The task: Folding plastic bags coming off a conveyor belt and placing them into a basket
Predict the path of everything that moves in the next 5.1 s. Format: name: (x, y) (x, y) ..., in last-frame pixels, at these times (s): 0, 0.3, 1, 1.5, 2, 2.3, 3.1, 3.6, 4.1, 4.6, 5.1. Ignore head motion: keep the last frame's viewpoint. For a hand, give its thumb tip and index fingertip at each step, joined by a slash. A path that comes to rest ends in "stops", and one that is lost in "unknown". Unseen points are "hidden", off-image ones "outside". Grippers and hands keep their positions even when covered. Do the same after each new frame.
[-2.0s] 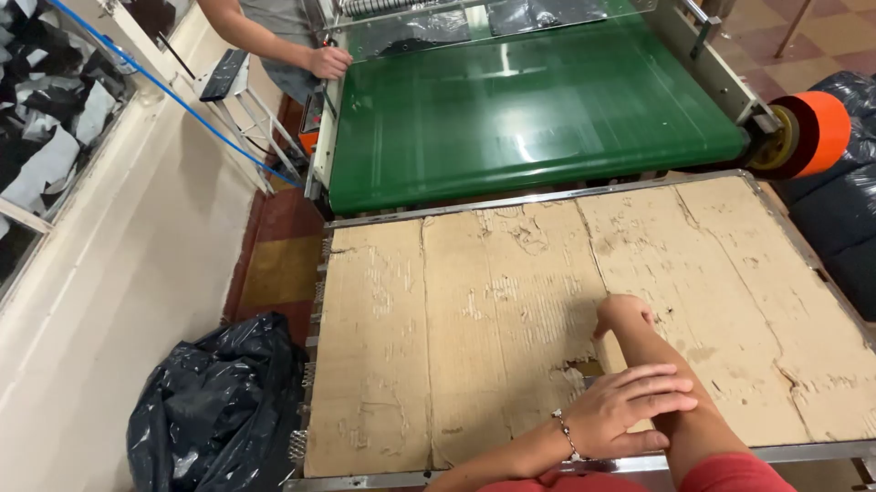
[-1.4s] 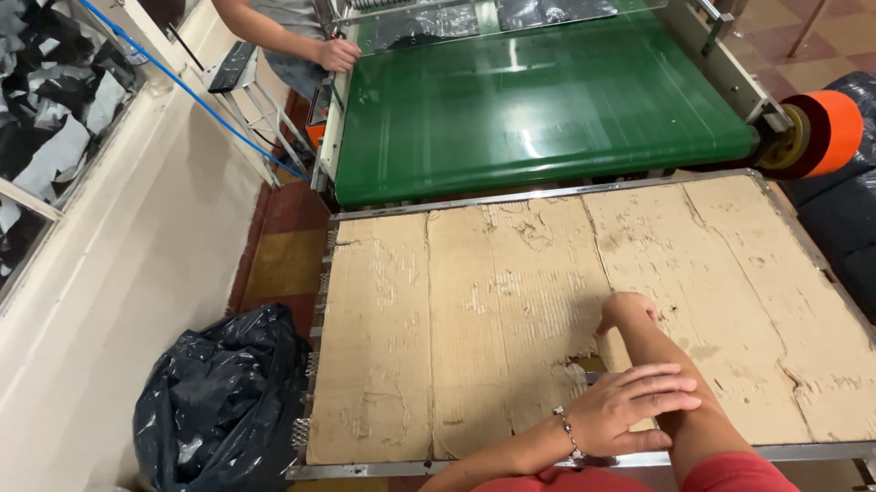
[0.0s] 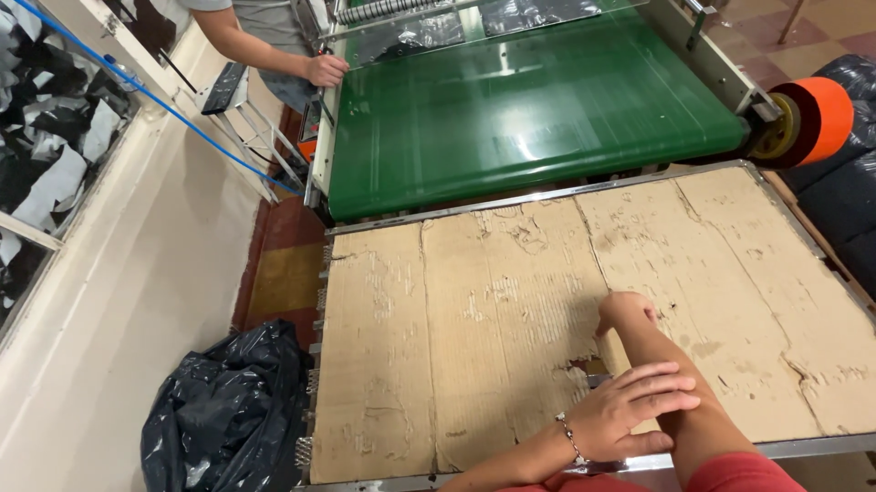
black plastic bag: (413, 36) (413, 36) (413, 36) (413, 36) (440, 126) (432, 167) (424, 287) (426, 270) (433, 288) (444, 303) (461, 352)
black plastic bag: (538, 14) (538, 14) (538, 14) (538, 14) (602, 101) (624, 219) stops
left hand: (669, 443)/(693, 398) (669, 442)/(692, 399) (488, 264)/(486, 263) (431, 220)/(439, 224) (406, 243)/(417, 253) (407, 333)/(424, 343) (364, 268)/(351, 255) (374, 381)/(369, 392) (444, 349)/(422, 334) (423, 307)/(436, 301) (358, 332)/(361, 337)
right hand: (588, 336)/(627, 326) (589, 337)/(625, 324) (595, 312)/(608, 320) (612, 183)/(600, 186) (616, 198)/(628, 210) (615, 378)/(608, 376) (539, 281)/(539, 274) (539, 338)/(558, 313) (528, 293)/(527, 259) (486, 243)/(490, 231) (556, 372)/(550, 363)

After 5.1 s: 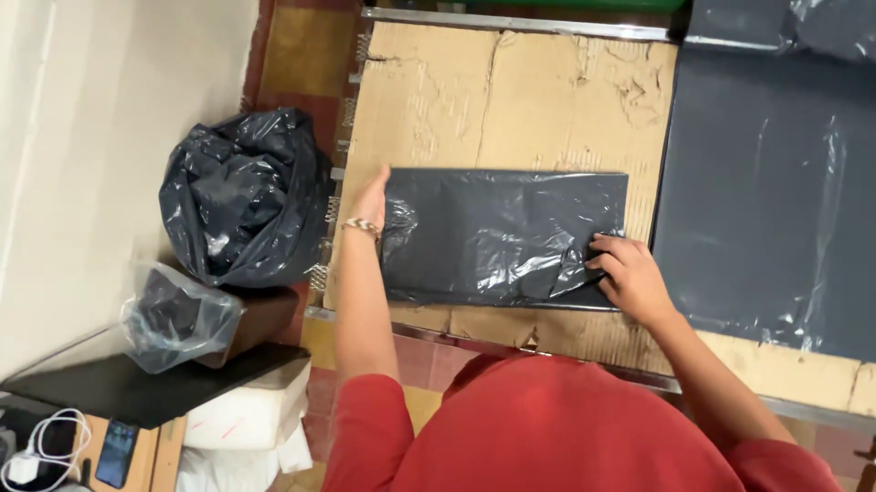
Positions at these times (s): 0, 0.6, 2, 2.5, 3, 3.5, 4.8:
black plastic bag: (504, 238) (500, 242) (484, 254) stops
black plastic bag: (773, 171) (773, 171) (778, 170) outside outside (852, 168) (784, 186)
left hand: (384, 162)/(385, 165) (464, 243)/(432, 201) (637, 328)/(642, 284) (689, 299)/(698, 294) outside (648, 72)/(684, 67) (758, 168)/(735, 157)
right hand: (596, 275)/(593, 266) (537, 230)/(562, 181) (849, 303)/outside outside outside outside outside

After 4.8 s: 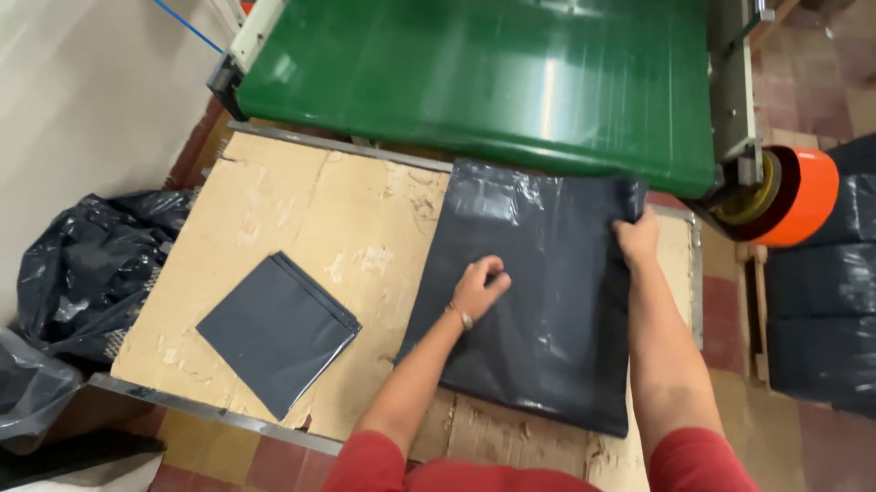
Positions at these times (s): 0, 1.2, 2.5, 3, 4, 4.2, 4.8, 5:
black plastic bag: (534, 294) (517, 357) (558, 435) (283, 338) (280, 340) (262, 352) outside outside
left hand: (510, 276)/(501, 267) (454, 409)/(447, 411) (466, 427)/(446, 412) (236, 309)/(225, 301) (272, 300)/(263, 285) (274, 319)/(278, 295) outside outside
right hand: (617, 222)/(630, 210) (478, 427)/(476, 384) (566, 439)/(585, 392) (318, 363)/(326, 363) (237, 432)/(244, 381) (262, 383)/(310, 327) outside outside

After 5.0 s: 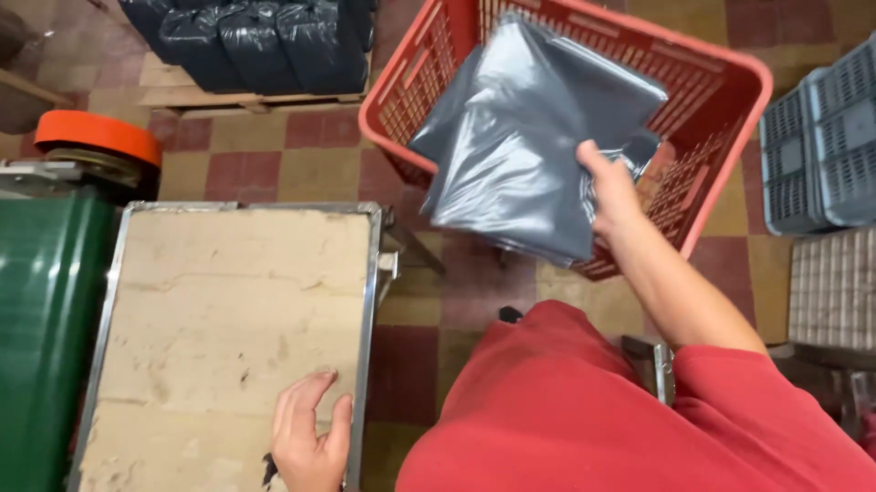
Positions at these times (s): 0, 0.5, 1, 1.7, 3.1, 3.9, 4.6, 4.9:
black plastic bag: (534, 144) (583, 152) (590, 165) hidden hidden hidden hidden hidden
left hand: (340, 392)/(330, 377) (355, 350)/(348, 337) (348, 351)/(341, 339) outside outside outside outside outside
right hand: (577, 146)/(574, 156) (607, 149)/(602, 158) (618, 160)/(651, 160) unknown

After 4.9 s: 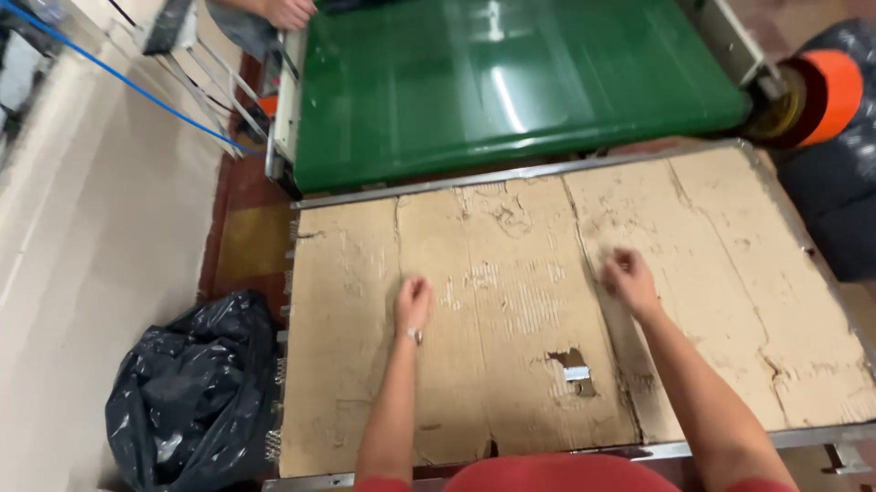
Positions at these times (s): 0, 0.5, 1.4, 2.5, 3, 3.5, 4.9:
black plastic bag: outside outside (395, 275) (428, 304) (421, 303) (422, 299) (442, 375)
left hand: (428, 287)/(425, 286) (413, 201)/(418, 205) (391, 408)/(371, 392) (365, 402)/(354, 411) (418, 360)/(395, 343) (443, 317)/(428, 301) (411, 446)/(382, 402)
right hand: (605, 266)/(613, 255) (610, 172)/(601, 175) (521, 330)/(548, 286) (534, 342)/(548, 326) (519, 303)/(530, 275) (462, 226)/(464, 206) (486, 350)/(488, 308)

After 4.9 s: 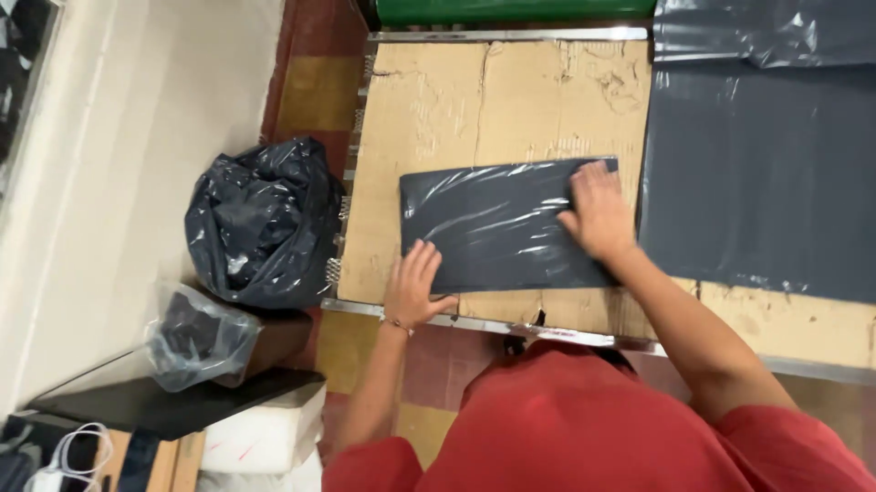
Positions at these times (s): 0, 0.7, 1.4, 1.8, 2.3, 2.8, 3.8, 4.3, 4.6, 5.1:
black plastic bag: (509, 228) (539, 239) (497, 241) stops
black plastic bag: (764, 144) (764, 144) (740, 159) (767, 105) (819, 288) (728, 145) (730, 158) (717, 226) (717, 219) (758, 208)
left hand: (460, 292)/(438, 248) (451, 224)/(451, 225) (695, 299)/(691, 249) (671, 252)/(685, 238) unknown
right hand: (552, 222)/(566, 179) (573, 272)/(565, 275) (852, 254)/(875, 271) outside outside outside (872, 52)/outside outside outside/(874, 224) (763, 274)/(759, 240)

